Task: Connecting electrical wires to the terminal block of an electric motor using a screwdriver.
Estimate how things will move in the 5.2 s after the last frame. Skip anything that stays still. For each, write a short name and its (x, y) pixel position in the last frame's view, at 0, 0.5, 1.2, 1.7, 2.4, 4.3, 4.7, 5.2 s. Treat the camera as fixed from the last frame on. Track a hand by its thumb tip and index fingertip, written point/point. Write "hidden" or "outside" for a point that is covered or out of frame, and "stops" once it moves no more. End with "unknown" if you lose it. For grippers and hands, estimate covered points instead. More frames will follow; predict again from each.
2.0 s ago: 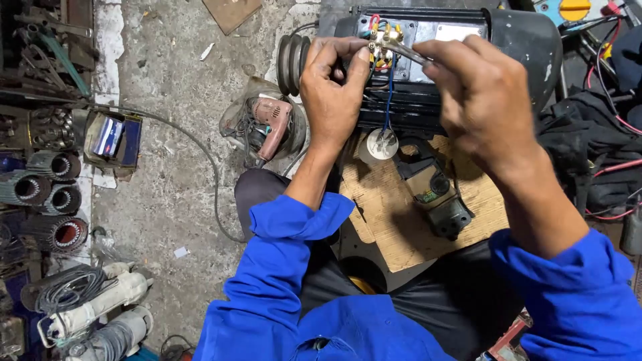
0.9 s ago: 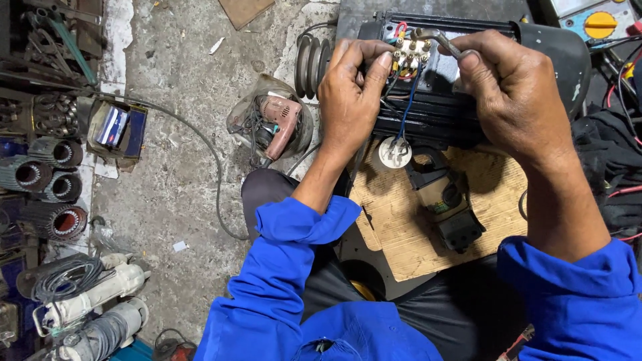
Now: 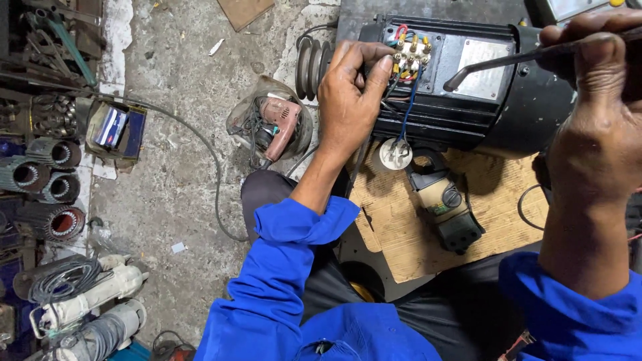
bent metal socket wrench: (537, 55) (533, 46) (416, 63) (424, 35) (412, 63) (442, 50) (443, 56) (441, 56)
right hand: (606, 32)/(592, 30) (525, 39)/(494, 40) (437, 68)/(413, 50) (450, 28)/(415, 35) (431, 73)/(410, 47) (404, 51)/(417, 56) stops

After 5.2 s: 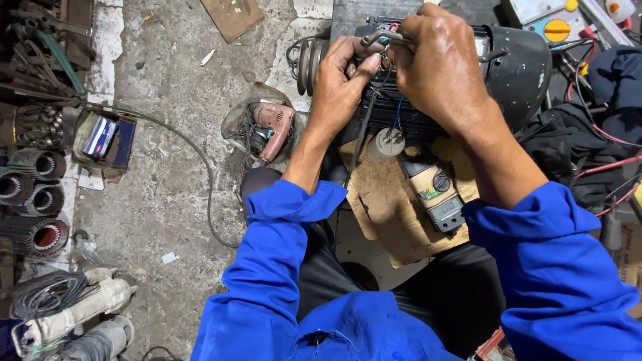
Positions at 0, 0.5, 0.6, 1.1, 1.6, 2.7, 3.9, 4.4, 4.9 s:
bent metal socket wrench: (431, 46) (431, 44) (432, 47) (433, 49) (431, 48) (427, 36) (469, 68) (481, 71) (475, 70)
right hand: (397, 43)/(407, 48) (399, 46)/(400, 44) (400, 47)/(404, 42) (401, 48)/(400, 51) (395, 51)/(399, 44) (414, 35)/(415, 46) (466, 78)/(467, 57) (460, 79)/(464, 58) (460, 74)/(462, 55)

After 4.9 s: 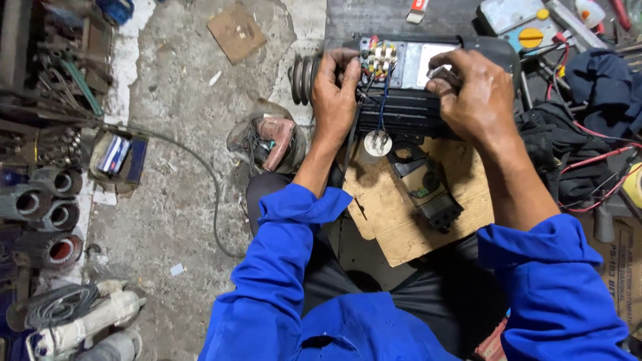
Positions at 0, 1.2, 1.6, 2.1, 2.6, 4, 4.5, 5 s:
bent metal socket wrench: (447, 74) (454, 81) (416, 87) (433, 41) (414, 59) (430, 54) stops
left hand: (355, 60)/(357, 55) (355, 64)/(351, 54) (355, 65)/(348, 54) (355, 70)/(352, 57) (348, 72)/(346, 61) stops
right hand: (435, 78)/(435, 62) (441, 77)/(433, 70) (397, 80)/(398, 77) (432, 46)/(428, 43) (413, 64)/(409, 51) (429, 57)/(423, 51) stops

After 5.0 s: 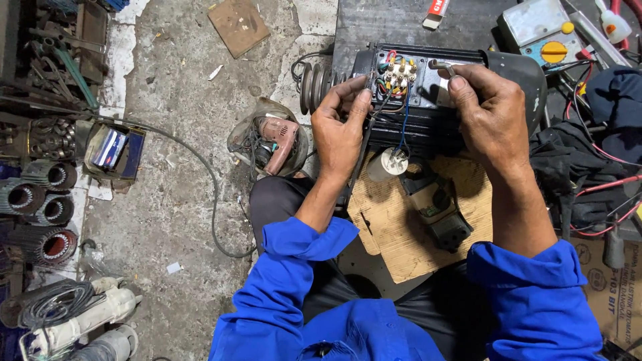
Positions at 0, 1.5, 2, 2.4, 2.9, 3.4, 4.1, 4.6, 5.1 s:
bent metal socket wrench: (453, 76) (454, 74) (454, 74) (453, 74) (478, 82) (461, 88) (456, 87) stops
right hand: (455, 80)/(447, 70) (455, 80)/(446, 73) (455, 80)/(447, 72) (456, 80)/(448, 71) (441, 89)/(439, 84) (409, 103)/(427, 89) stops

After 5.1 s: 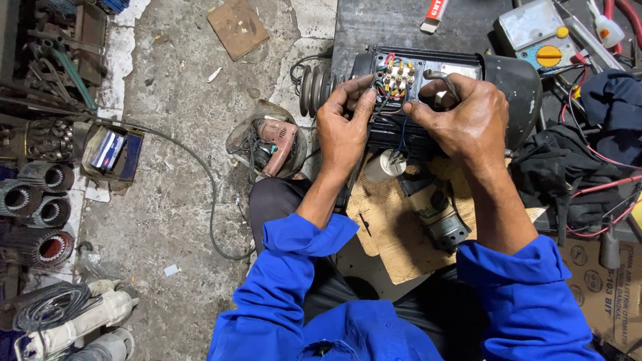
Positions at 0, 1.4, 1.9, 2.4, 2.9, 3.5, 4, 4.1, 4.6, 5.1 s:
bent metal socket wrench: (452, 88) (453, 87) (449, 73) (427, 84) (417, 83) (420, 77) (420, 77) (421, 77) (422, 77) (425, 72)
left hand: (374, 90)/(372, 75) (372, 92)/(367, 75) (385, 109)/(359, 75) (381, 106)/(361, 81) stops
right hand: (405, 100)/(425, 90) (408, 101)/(425, 90) (445, 74)/(435, 89) (415, 82)/(406, 68) (411, 85)/(405, 68) (417, 85)/(402, 69) (417, 85)/(401, 67) (418, 85)/(401, 67) (420, 85)/(402, 67) (425, 79)/(401, 67)

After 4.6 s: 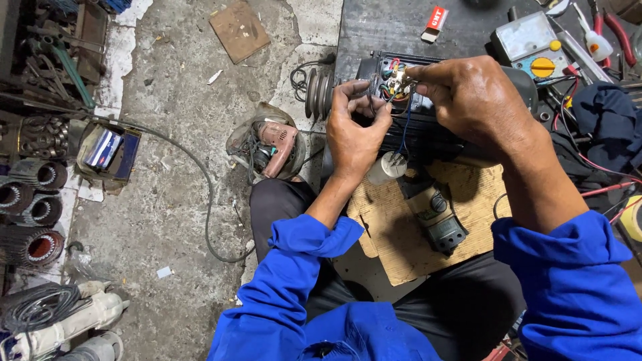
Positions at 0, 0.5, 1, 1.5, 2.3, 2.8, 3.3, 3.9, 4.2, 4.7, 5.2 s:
bent metal socket wrench: (426, 81) (429, 77) (454, 55) (426, 87) (445, 65) (420, 85) (441, 75) (451, 77) stops
left hand: (386, 106)/(366, 87) (386, 107)/(366, 88) (386, 108)/(367, 88) (385, 108)/(366, 89) (385, 108)/(366, 89) (385, 108)/(366, 89) (386, 107)/(366, 87) (385, 109)/(366, 88) (385, 109)/(365, 88) (374, 109)/(362, 87) (384, 109)/(364, 88)
right hand: (425, 89)/(408, 72) (429, 84)/(406, 72) (436, 65)/(419, 50) (415, 91)/(409, 75) (430, 73)/(420, 57) (421, 82)/(407, 74) (405, 79)/(420, 75) (410, 81)/(416, 77) (410, 77)/(413, 75) (421, 76)/(418, 74) (413, 82)/(414, 76)

